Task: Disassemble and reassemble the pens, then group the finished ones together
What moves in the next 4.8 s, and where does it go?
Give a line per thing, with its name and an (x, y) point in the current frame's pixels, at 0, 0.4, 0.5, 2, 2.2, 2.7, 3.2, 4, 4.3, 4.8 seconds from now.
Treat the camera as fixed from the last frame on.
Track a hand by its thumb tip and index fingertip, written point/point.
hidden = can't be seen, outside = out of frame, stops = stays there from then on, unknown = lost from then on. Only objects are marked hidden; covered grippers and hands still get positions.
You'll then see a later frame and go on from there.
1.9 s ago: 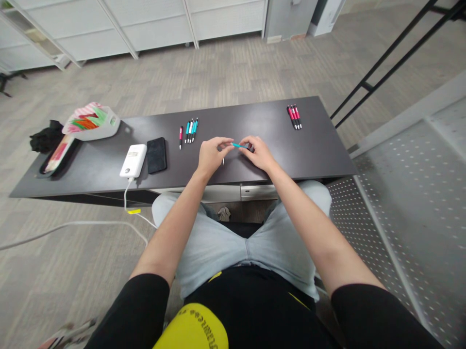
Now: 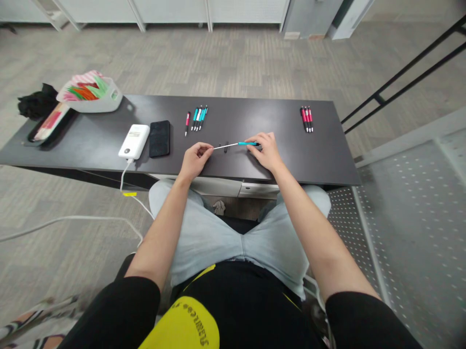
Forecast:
white ink refill: (226, 146) (229, 148) (233, 146) (240, 133) (242, 135) (242, 137) (247, 128) (245, 128) (237, 135) (234, 137)
left hand: (212, 150)/(211, 151) (218, 151)/(218, 152) (224, 149)/(224, 150) (238, 133)/(240, 133) (241, 135)/(241, 136) (241, 137)/(242, 137) (229, 149)/(228, 144) (230, 145)/(229, 143) (226, 125)/(217, 128) (229, 129)/(222, 130)

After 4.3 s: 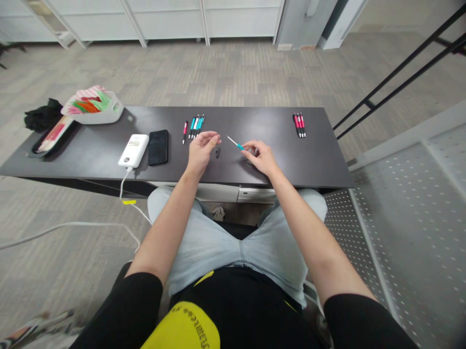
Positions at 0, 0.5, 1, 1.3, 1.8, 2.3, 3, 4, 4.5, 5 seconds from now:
white ink refill: (233, 142) (230, 144) (230, 144) (231, 145) (234, 145) (236, 138) (234, 142) (229, 149) (231, 150) (232, 153)
black pen grip section: (218, 152) (218, 152) (218, 152) (218, 152) (218, 152) (218, 152) (211, 145) (210, 149) (213, 150) (223, 155)
left hand: (221, 133)/(213, 136) (224, 137)/(218, 137) (224, 135)/(216, 136) (229, 136)/(218, 137) (237, 139)/(227, 139) (220, 159)/(215, 149) (215, 146)/(209, 146) (212, 149)/(209, 147) (216, 150)/(211, 149) (225, 156)/(219, 155)

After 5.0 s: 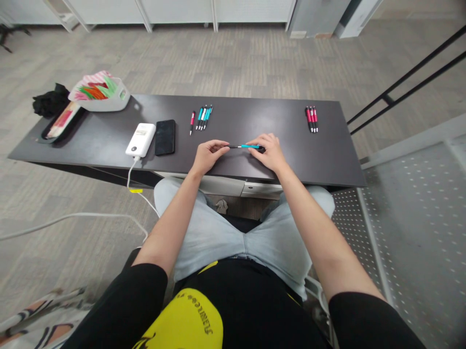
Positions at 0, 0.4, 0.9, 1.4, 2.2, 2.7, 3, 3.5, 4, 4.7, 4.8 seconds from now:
left hand: (232, 149)/(226, 147) (235, 148)/(232, 146) (238, 149)/(235, 148) (238, 151)/(235, 149) (240, 153)/(235, 151) (238, 154)/(236, 153) (238, 153)/(236, 151) (238, 153)/(235, 152) (238, 154)/(236, 152) (241, 145)/(234, 155) (241, 144)/(234, 157)
right hand: (248, 149)/(245, 147) (243, 145)/(243, 147) (242, 147)/(245, 148) (243, 148)/(245, 150) (240, 150)/(245, 152) (240, 151)/(247, 158) (240, 151)/(246, 157) (241, 150)/(245, 155) (241, 151)/(245, 157) (243, 152)/(246, 152) (242, 152)/(246, 153)

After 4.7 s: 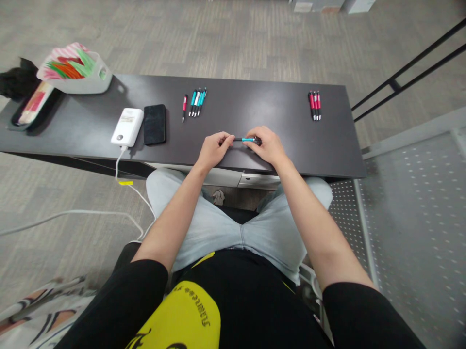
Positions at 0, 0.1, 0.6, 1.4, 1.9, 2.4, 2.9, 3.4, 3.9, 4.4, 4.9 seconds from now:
left hand: (239, 134)/(231, 145) (239, 133)/(231, 147) (236, 138)/(231, 147) (227, 127)/(223, 129) (234, 132)/(224, 132) (236, 133)/(228, 135) (237, 136)/(229, 136) (238, 137)/(230, 136) (239, 131)/(230, 142) (238, 128)/(230, 143) (240, 132)/(230, 144)
right hand: (240, 142)/(244, 142) (240, 142)/(244, 142) (237, 142)/(244, 146) (241, 132)/(245, 139) (241, 135)/(246, 141) stops

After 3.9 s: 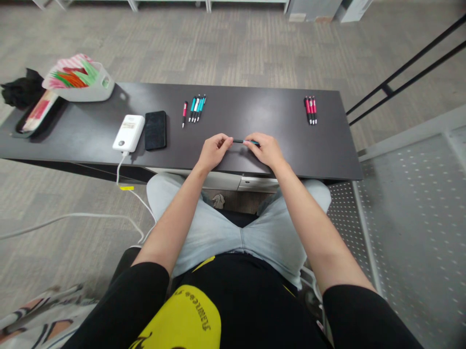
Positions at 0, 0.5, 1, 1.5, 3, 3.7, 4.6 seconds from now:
teal pen barrel: (250, 142) (250, 142) (250, 143) (252, 140) (270, 134) (326, 101) (315, 109)
black pen grip section: (238, 142) (238, 140) (238, 142) (239, 139) (268, 146) (324, 115) (317, 119)
silver pen tip: (232, 141) (232, 140) (232, 141) (232, 139) (268, 152) (322, 122) (318, 124)
left hand: (237, 136)/(229, 146) (237, 133)/(229, 147) (239, 136)/(229, 148) (237, 135)/(230, 144) (238, 144)/(233, 146) (244, 147)/(236, 150) (240, 144)/(235, 150)
right hand: (238, 141)/(242, 147) (238, 143)/(241, 144) (239, 141)/(242, 147) (242, 139)/(248, 135) (262, 115)/(263, 123) (319, 103)/(321, 100) (314, 111)/(312, 111)

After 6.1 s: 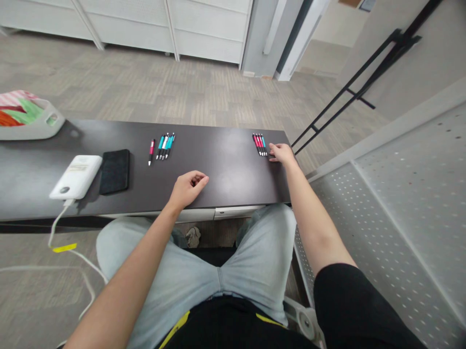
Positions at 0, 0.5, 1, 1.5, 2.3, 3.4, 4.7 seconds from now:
white pen with black grip: (165, 144) (165, 144) (165, 142) (166, 137) (216, 176) (232, 175) (205, 176)
left hand: (210, 178)/(206, 183) (177, 156)/(179, 155) (163, 148)/(161, 147) (165, 146)/(163, 148) (214, 182)/(212, 182) (214, 176)/(209, 182) (195, 161)/(196, 164)
right hand: (269, 145)/(268, 149) (245, 165)/(246, 166) (245, 166)/(246, 169) (245, 166)/(245, 170) (219, 169)/(225, 163) (235, 155)/(236, 152) (209, 180)/(209, 186)

